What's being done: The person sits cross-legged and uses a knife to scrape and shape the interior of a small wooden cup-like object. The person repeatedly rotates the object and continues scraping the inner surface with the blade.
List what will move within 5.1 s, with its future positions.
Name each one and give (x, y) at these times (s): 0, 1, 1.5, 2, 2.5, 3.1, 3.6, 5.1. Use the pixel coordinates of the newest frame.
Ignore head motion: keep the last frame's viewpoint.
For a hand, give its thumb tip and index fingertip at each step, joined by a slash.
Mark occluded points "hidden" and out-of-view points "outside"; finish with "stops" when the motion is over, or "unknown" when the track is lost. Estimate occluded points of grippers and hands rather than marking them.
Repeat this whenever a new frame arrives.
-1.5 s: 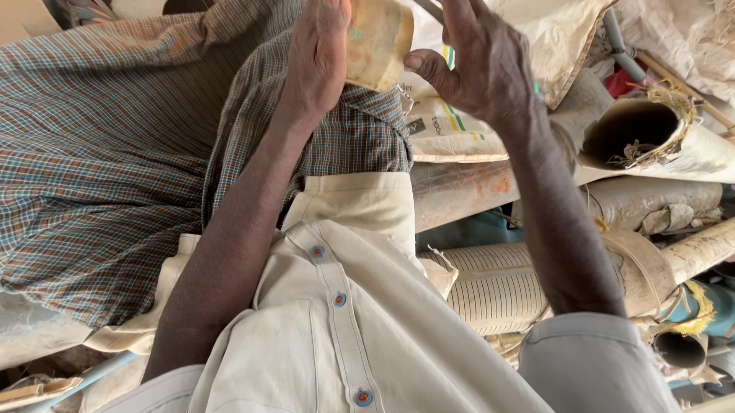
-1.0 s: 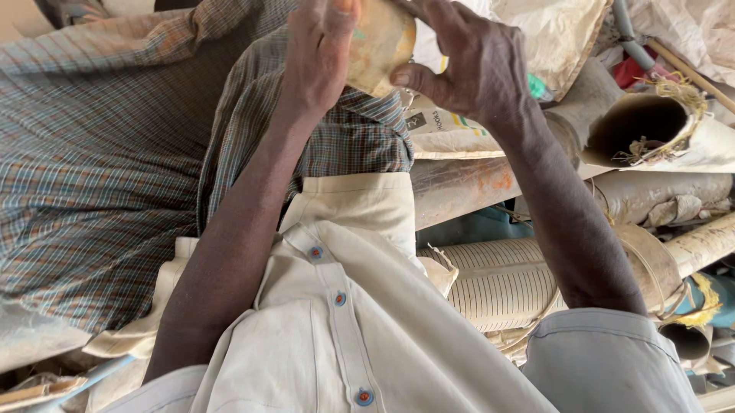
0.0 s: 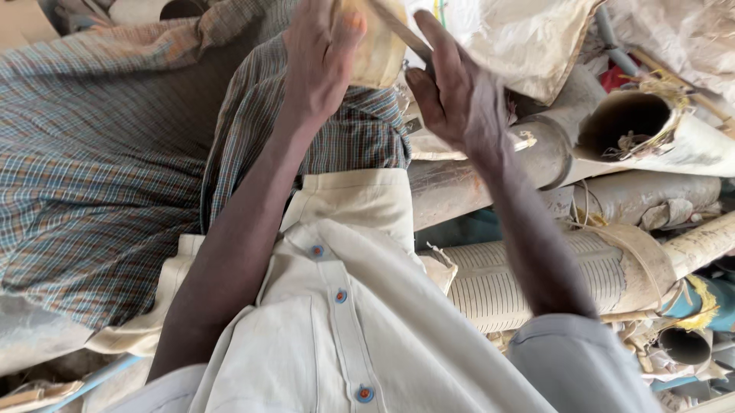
green-handled knife: (418, 48) (412, 133) (425, 150) (426, 152) (430, 119) (423, 118) (417, 127) (393, 85)
short tan cup-like pipe piece: (373, 44) (365, 41) (368, 57) (366, 63) (373, 58) (369, 66) (374, 64) (340, 49)
left hand: (353, 26)/outside (391, 82)/outside (396, 115)/(342, 36) (400, 110)/(343, 31) (390, 109)/(349, 48) (390, 116)/(354, 48) (392, 115)/(348, 42) (281, 24)/(302, 25)
right hand: (418, 66)/(430, 17) (408, 164)/(424, 125) (416, 170)/(427, 131) (419, 161)/(433, 115) (424, 150)/(433, 104) (418, 135)/(432, 88) (407, 135)/(422, 85) (388, 129)/(399, 78)

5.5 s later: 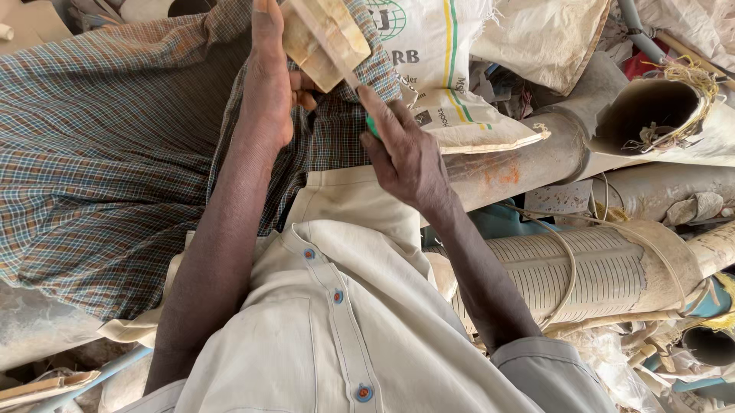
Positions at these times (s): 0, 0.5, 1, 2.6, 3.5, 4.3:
green-handled knife: (358, 92) (379, 88) (383, 104) (370, 100) (372, 110) (381, 108)
short tan cup-like pipe piece: (325, 41) (331, 34) (332, 36) (190, 19) (202, 80) outside
left hand: (265, 21)/(265, 10) (286, 42)/outside (297, 27)/outside (210, 64)/(205, 68) (178, 85)/(177, 81) outside
right hand: (369, 137)/(369, 84) (373, 120)/(383, 68) (376, 125)/(379, 79) (359, 128)/(379, 79) (373, 151)/(382, 113) (382, 140)/(393, 102)

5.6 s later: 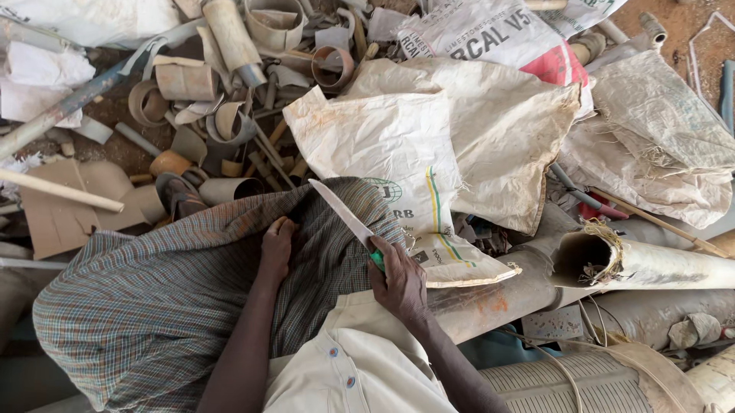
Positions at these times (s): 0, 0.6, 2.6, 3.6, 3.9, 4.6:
green-handled knife: (364, 237) (371, 235) hidden (311, 252) (358, 220) (416, 235)
longer cream pipe section: (232, 34) hidden (197, 45) (243, 235) (222, 279) (275, 286)
left hand: (289, 219)/(286, 215) (263, 192)/(264, 189) (251, 104)/(245, 101) (222, 224)/(228, 235) (196, 240)/(203, 229) (207, 225)/(220, 208)

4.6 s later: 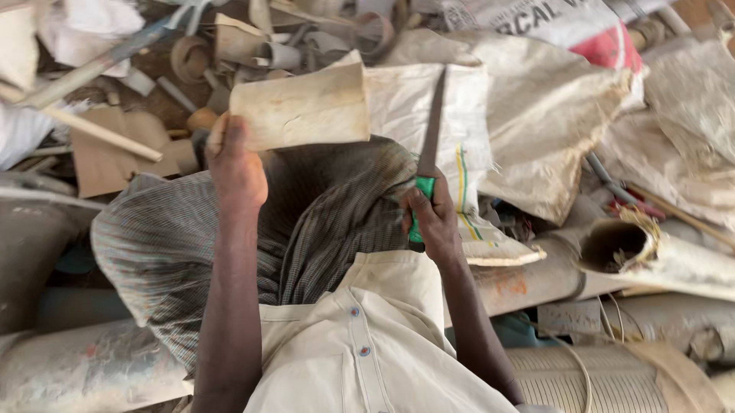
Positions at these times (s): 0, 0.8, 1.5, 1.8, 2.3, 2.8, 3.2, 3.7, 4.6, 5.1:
green-handled knife: (427, 161) (343, 224) (310, 229) (356, 190) (335, 193) (322, 202) (300, 204) (304, 210) (300, 212) (311, 222)
longer cream pipe section: (301, 108) (290, 142) (275, 138) (276, 141) (252, 146) (260, 142) (261, 133) (256, 145) (243, 136) (244, 135)
left hand: (236, 115)/(249, 106) (224, 108)/(227, 126) (241, 168)/(280, 134) (252, 164)/(271, 138) (230, 160)/(249, 135) (242, 147)/(243, 126) (227, 151)/(250, 127) (223, 158)/(252, 127) (215, 159)/(244, 129) (209, 165)/(248, 129)
right hand: (412, 189)/(415, 167) (358, 245)/(346, 209) (324, 259)/(313, 217) (348, 210)/(345, 180) (347, 213)/(341, 183) (327, 208)/(318, 178) (327, 229)/(319, 201) (323, 229)/(317, 201) (322, 231)/(316, 204) (330, 249)/(319, 222)

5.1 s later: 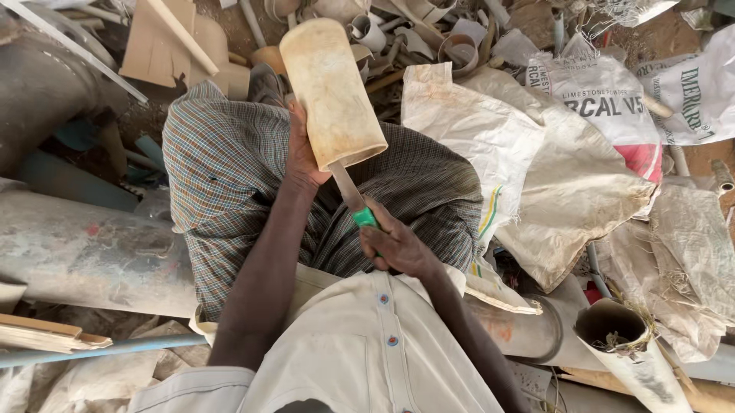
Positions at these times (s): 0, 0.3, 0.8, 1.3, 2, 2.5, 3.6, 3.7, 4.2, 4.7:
green-handled knife: (355, 201) (391, 184) (392, 194) (391, 189) (371, 201) (368, 192) (364, 192) (356, 188) (358, 194) (346, 190)
longer cream pipe section: (332, 94) (354, 104) (362, 123) (364, 124) (359, 116) (349, 108) (351, 100) (338, 101) (340, 100) (324, 93)
left hand: (292, 105)/(333, 90) (332, 120)/(332, 99) (342, 121)/(336, 93) (346, 116)/(320, 96) (332, 105)/(344, 95) (329, 104)/(324, 85) (316, 98)/(331, 82) (312, 100)/(336, 87) (318, 106)/(325, 86) (289, 106)/(327, 89)
right hand: (365, 234)/(359, 204) (382, 200)/(385, 177) (385, 204)/(390, 178) (382, 201)/(387, 177) (372, 227)/(371, 196) (378, 211)/(377, 184) (371, 215)/(367, 193) (370, 215)/(372, 190) (367, 222)/(367, 195) (358, 220)/(359, 189)

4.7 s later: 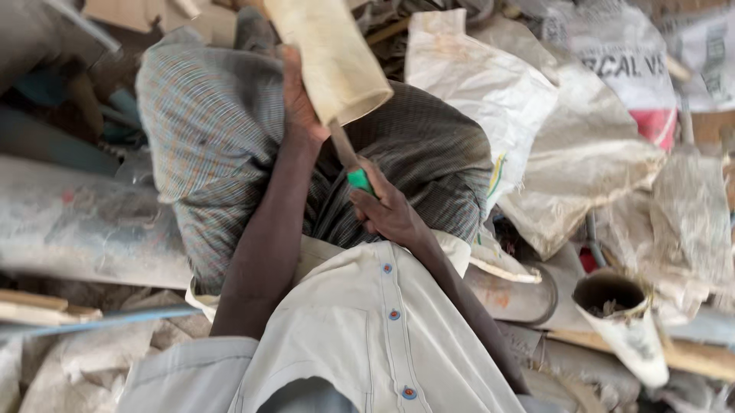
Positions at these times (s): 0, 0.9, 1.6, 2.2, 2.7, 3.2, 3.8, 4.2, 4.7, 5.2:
green-handled knife: (349, 161) (384, 153) (362, 160) (376, 152) (363, 152) (358, 153) (379, 151) (359, 151) (353, 159) (355, 160)
longer cream pipe section: (328, 52) (345, 62) (361, 69) (346, 78) (338, 77) (346, 80) (352, 78) (361, 71) (350, 75) (358, 82)
left hand: (290, 64)/(332, 47) (310, 68)/(333, 45) (316, 65)/(357, 50) (320, 68)/(333, 42) (302, 68)/(340, 52) (312, 69)/(345, 48) (316, 67)/(351, 48) (314, 61)/(352, 53) (297, 68)/(335, 47) (313, 65)/(344, 49)
right hand: (361, 192)/(363, 159) (391, 173)/(399, 144) (366, 196)/(371, 164) (376, 170)/(380, 144) (365, 174)/(370, 144) (371, 172)/(369, 141) (378, 167)/(382, 140) (362, 185)/(365, 160) (361, 189)/(356, 163) (363, 182)/(367, 152)

